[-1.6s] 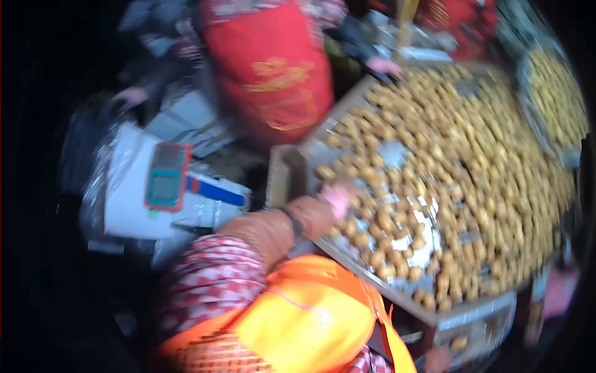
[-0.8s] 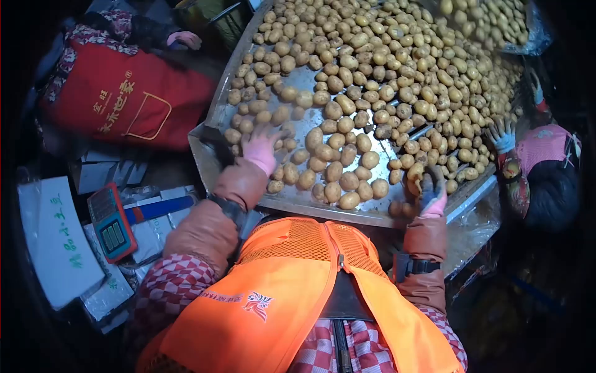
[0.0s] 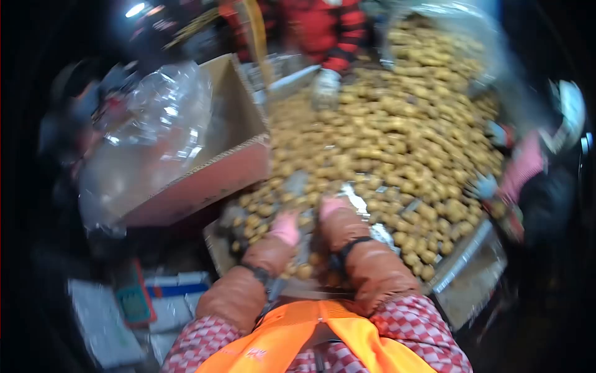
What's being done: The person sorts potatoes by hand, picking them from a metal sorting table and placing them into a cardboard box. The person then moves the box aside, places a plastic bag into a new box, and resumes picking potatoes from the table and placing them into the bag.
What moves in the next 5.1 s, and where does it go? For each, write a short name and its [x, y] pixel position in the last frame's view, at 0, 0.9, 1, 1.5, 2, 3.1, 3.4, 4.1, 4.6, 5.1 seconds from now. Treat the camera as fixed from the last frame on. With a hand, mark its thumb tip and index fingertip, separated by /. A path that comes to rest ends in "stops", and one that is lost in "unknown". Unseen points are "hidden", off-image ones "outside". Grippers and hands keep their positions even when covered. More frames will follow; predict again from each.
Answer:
handful of small potatoes: hidden hidden hidden hidden hidden [365, 225] [371, 235] [399, 241] [407, 231] hidden
left hand: [298, 232]/[301, 211] [324, 221]/[315, 202] [338, 238]/[335, 217] [300, 272]/[297, 253] [291, 275]/[291, 261] [325, 248]/[330, 232] [371, 240]/[372, 232] [406, 250]/[400, 242] [408, 209]/[408, 218] [352, 178]/[351, 162]
right hand: [326, 214]/[326, 201] [468, 270]/[464, 263] [449, 262]/[450, 254] [397, 251]/[395, 244] [368, 272]/[371, 269] [371, 225]/[373, 218] [379, 234]/[373, 225] [401, 241]/[398, 229] [411, 225]/[408, 213] [427, 210]/[435, 191]

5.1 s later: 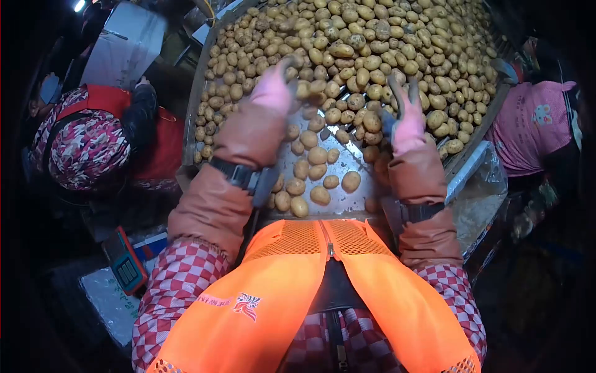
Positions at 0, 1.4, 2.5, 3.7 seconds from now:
round yellow potato: hidden [383, 125] [379, 201] hidden
left hand: [295, 80]/[291, 63] [336, 161]/[334, 151] [376, 186]/[375, 184] [278, 191]/[279, 172]
right hand: [389, 103]/[393, 79] [390, 129]/[379, 117] [401, 201]/[389, 187] [366, 188]/[369, 173]

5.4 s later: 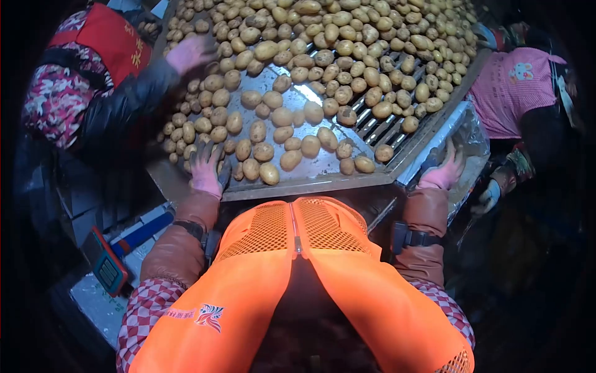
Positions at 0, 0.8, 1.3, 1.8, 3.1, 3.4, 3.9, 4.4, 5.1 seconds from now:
handful of small potatoes: hidden hidden hidden hidden [399, 185] [281, 160] [331, 163] [395, 218] hidden
left hand: [226, 164]/[221, 144] [224, 165]/[219, 148] [222, 162]/[218, 149] [217, 165]/[215, 156] [230, 173]/[228, 158] [243, 135]/[242, 116] [266, 165]/[269, 135] [263, 167]/[266, 136] [260, 168]/[257, 142]
right hand: [433, 143]/[436, 132] [312, 125]/[306, 102] [358, 115]/[354, 109] [330, 126]/[333, 110] [399, 169]/[394, 158] [277, 142]/[272, 141] [362, 156]/[334, 142] [416, 211]/[413, 202] [389, 154]/[387, 141]

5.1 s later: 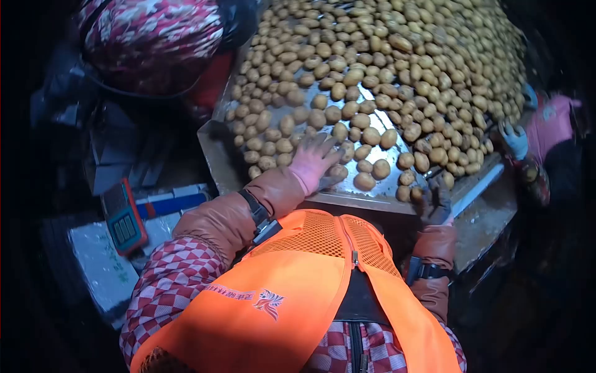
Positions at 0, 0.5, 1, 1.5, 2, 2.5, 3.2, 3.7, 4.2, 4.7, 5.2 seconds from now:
small yellow potato: hidden hidden hidden [439, 176] [379, 163] [360, 153] [437, 227] hidden hidden hidden hidden
left hand: [331, 175]/[336, 150] [253, 137]/[253, 126] [268, 113]/[271, 107] [277, 104]/[284, 98] [294, 132]/[303, 123] [347, 116]/[348, 99] [305, 137]/[307, 114] [305, 136]/[302, 121] [276, 146]/[270, 129] [301, 98]/[294, 77] [254, 147]/[255, 136]
right hand: [443, 191]/[442, 180] [386, 136]/[395, 120] [343, 138]/[343, 125] [448, 170]/[443, 162] [383, 169]/[388, 158] [372, 134]/[351, 134] [458, 222]/[448, 215] [484, 219]/[478, 212] [390, 136]/[397, 124] [332, 151]/[333, 129] [367, 95]/[380, 80]

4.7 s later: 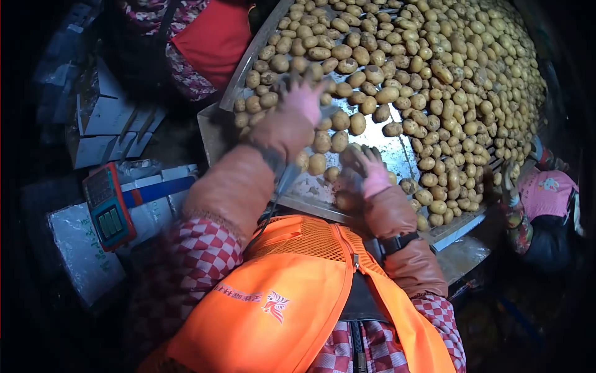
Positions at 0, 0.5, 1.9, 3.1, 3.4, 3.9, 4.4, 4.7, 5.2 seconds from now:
handful of small potatoes: hidden hidden hidden [388, 204] [461, 267] [403, 219] [414, 234] [417, 272] hidden
left hand: [329, 108]/[325, 82] [266, 151]/[269, 139] [290, 130]/[295, 106] [313, 144]/[314, 134] [303, 131]/[302, 124] [366, 169]/[380, 148] [361, 207]/[373, 201] [366, 203]/[373, 186] [392, 170]/[397, 152]
right hand: [351, 172]/[357, 148] [396, 118]/[412, 105] [411, 201]/[423, 186] [394, 206]/[385, 188] [470, 265]/[468, 254] [412, 201]/[401, 192] [436, 232]/[424, 218] [417, 269]/[416, 259] [441, 241]/[436, 232]

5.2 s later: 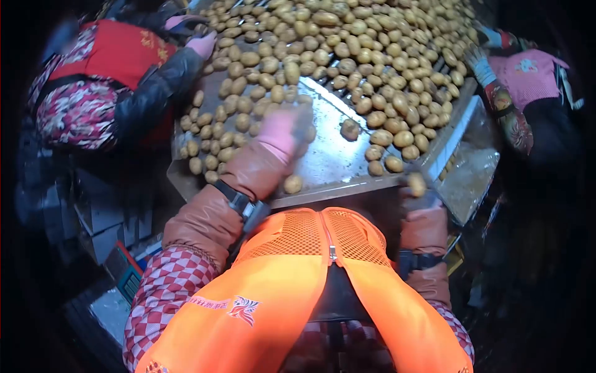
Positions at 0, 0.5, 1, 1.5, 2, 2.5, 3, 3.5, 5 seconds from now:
long yellow potato: hidden hidden hidden [318, 116] [368, 146] hidden hidden hidden hidden
left hand: [308, 125]/[306, 107] [251, 169]/[239, 148] [232, 166]/[229, 147] [265, 69]/[269, 54] [283, 113]/[284, 103] [306, 158]/[311, 127] [299, 166]/[298, 134] [310, 161]/[311, 130] [273, 172]/[277, 152]
right hand: [423, 170]/[414, 164] [372, 124]/[370, 117] [272, 98]/[269, 85] [332, 98]/[317, 93] [372, 110]/[363, 107] [373, 114]/[390, 95] [354, 161]/[363, 136] [398, 125]/[409, 104] [408, 138]/[407, 131]

